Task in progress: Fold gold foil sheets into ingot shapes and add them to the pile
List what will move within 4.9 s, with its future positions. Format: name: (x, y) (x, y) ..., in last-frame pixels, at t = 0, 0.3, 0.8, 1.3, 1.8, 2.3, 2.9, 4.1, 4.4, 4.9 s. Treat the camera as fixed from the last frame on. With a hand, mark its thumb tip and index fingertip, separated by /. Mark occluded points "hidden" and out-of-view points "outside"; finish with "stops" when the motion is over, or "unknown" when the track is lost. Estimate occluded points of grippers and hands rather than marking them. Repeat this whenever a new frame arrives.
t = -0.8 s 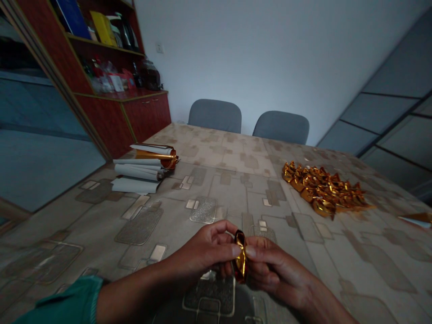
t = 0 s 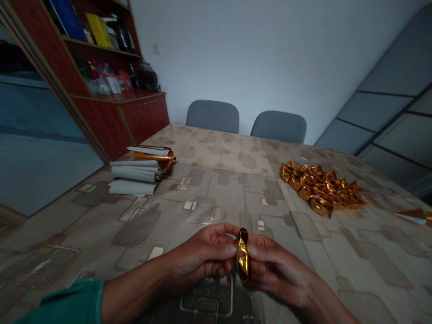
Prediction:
folded gold foil ingot: (242, 256) (244, 257) (240, 253) (242, 247) (238, 234) (239, 233) (234, 234) stops
left hand: (239, 249)/(240, 238) (241, 255)/(242, 240) (241, 240)/(242, 238) (240, 244)/(241, 229) (238, 236)/(235, 223) (240, 238)/(234, 230) (236, 244)/(243, 231) (239, 243)/(239, 228) (239, 243)/(242, 232) (240, 244)/(243, 241)
right hand: (245, 247)/(246, 259) (244, 245)/(236, 254) (244, 249)/(241, 255) (245, 241)/(245, 250) (250, 228)/(248, 237) (242, 239)/(243, 237) (242, 249)/(233, 242) (242, 251)/(231, 239) (240, 250)/(228, 237) (241, 250)/(229, 230)

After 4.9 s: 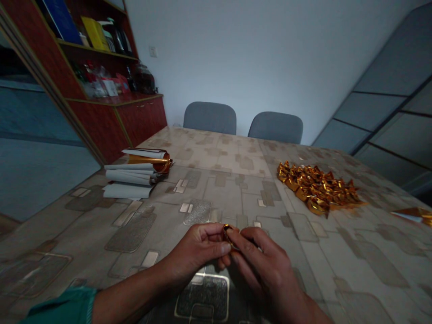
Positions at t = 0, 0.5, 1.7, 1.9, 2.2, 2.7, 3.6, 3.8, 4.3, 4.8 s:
folded gold foil ingot: (229, 234) (230, 236) (231, 238) (231, 234) (231, 237) (229, 239) (233, 244) (233, 247) (229, 270) (236, 260)
left hand: (235, 247)/(238, 244) (235, 246)/(239, 242) (236, 248)/(241, 242) (233, 240)/(235, 232) (232, 244)/(231, 233) (232, 248)/(226, 235) (237, 253)/(241, 249) (234, 257)/(241, 251) (222, 280)/(237, 268) (226, 251)/(229, 245)
right hand: (236, 253)/(224, 233) (237, 253)/(226, 236) (237, 252)/(228, 240) (241, 248)/(237, 228) (238, 246)/(238, 239) (237, 250)/(236, 244) (231, 258)/(229, 247) (241, 265)/(232, 249) (247, 276)/(224, 264) (234, 270)/(235, 263)

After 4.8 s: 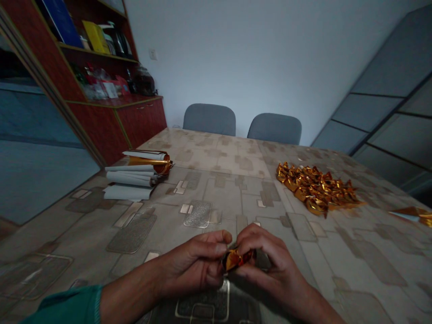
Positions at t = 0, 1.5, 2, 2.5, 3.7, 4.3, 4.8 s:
folded gold foil ingot: (236, 259) (236, 239) (236, 239) (232, 240) (232, 243) (234, 232) (235, 231)
left hand: (226, 250)/(229, 245) (232, 235)/(233, 234) (234, 239)/(236, 234) (232, 237)/(238, 232) (228, 230)/(232, 236) (232, 234)/(237, 227) (231, 233)/(236, 226)
right hand: (234, 269)/(235, 263) (234, 244)/(246, 249) (229, 247)/(243, 243) (247, 232)/(244, 237) (237, 245)/(240, 249) (238, 238)/(242, 246) (232, 237)/(241, 248)

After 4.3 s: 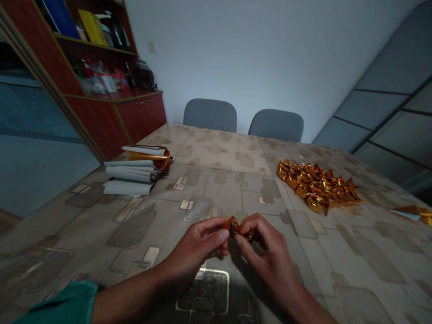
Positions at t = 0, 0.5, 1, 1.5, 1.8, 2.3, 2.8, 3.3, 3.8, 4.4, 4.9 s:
folded gold foil ingot: (234, 228) (235, 227) (238, 242) (230, 240) (230, 241) (229, 242) (229, 239) (226, 242) (227, 251) stops
left hand: (233, 230)/(237, 223) (232, 229)/(236, 223) (233, 233)/(242, 237) (229, 232)/(241, 243) (229, 231)/(241, 245) (231, 230)/(242, 243) (225, 228)/(230, 226) (229, 239)/(229, 232) (228, 249)/(239, 249) (230, 255)/(241, 254) (233, 252)/(233, 244)
right hand: (238, 234)/(242, 243) (232, 233)/(242, 244) (226, 247)/(232, 253) (226, 255)/(226, 254) (231, 260)/(224, 248) (232, 246)/(228, 247) (232, 237)/(238, 240) (232, 238)/(232, 233) (234, 256)/(221, 241) (234, 261)/(235, 265) (231, 260)/(230, 259)

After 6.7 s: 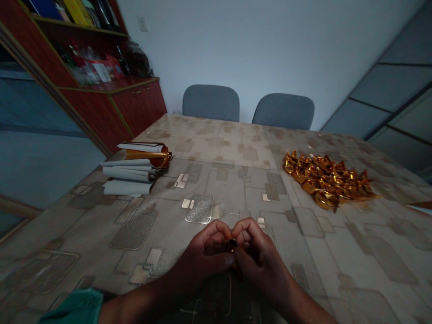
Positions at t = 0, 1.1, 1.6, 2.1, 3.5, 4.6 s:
left hand: (237, 259)/(231, 244) (230, 243)/(234, 239) (229, 243)/(232, 241) (230, 244)/(233, 244) (228, 238)/(239, 238) (231, 250)/(222, 240)
right hand: (231, 251)/(234, 245) (232, 242)/(234, 241) (232, 245)/(233, 242) (232, 245)/(232, 241) (236, 246)/(227, 235) (233, 247)/(235, 250)

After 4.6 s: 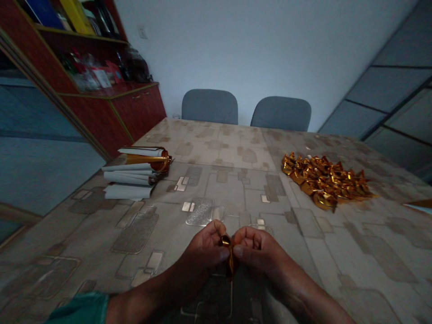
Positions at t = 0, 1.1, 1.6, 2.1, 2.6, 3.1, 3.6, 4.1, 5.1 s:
folded gold foil ingot: (229, 255) (231, 265) (232, 259) (231, 256) (231, 260) (232, 264) (234, 258) (234, 255) (238, 226)
left hand: (231, 251)/(222, 241) (236, 259)/(225, 247) (233, 250)/(224, 246) (234, 247)/(225, 244) (235, 260)/(224, 247) (236, 262)/(224, 249) (232, 254)/(229, 247) (229, 245)/(232, 246) (238, 257)/(235, 221)
right hand: (233, 248)/(235, 251) (235, 251)/(236, 263) (236, 247)/(236, 258) (235, 245)/(239, 261) (235, 248)/(237, 263) (236, 252)/(239, 267) (239, 247)/(239, 261) (238, 247)/(243, 259) (246, 228)/(239, 227)

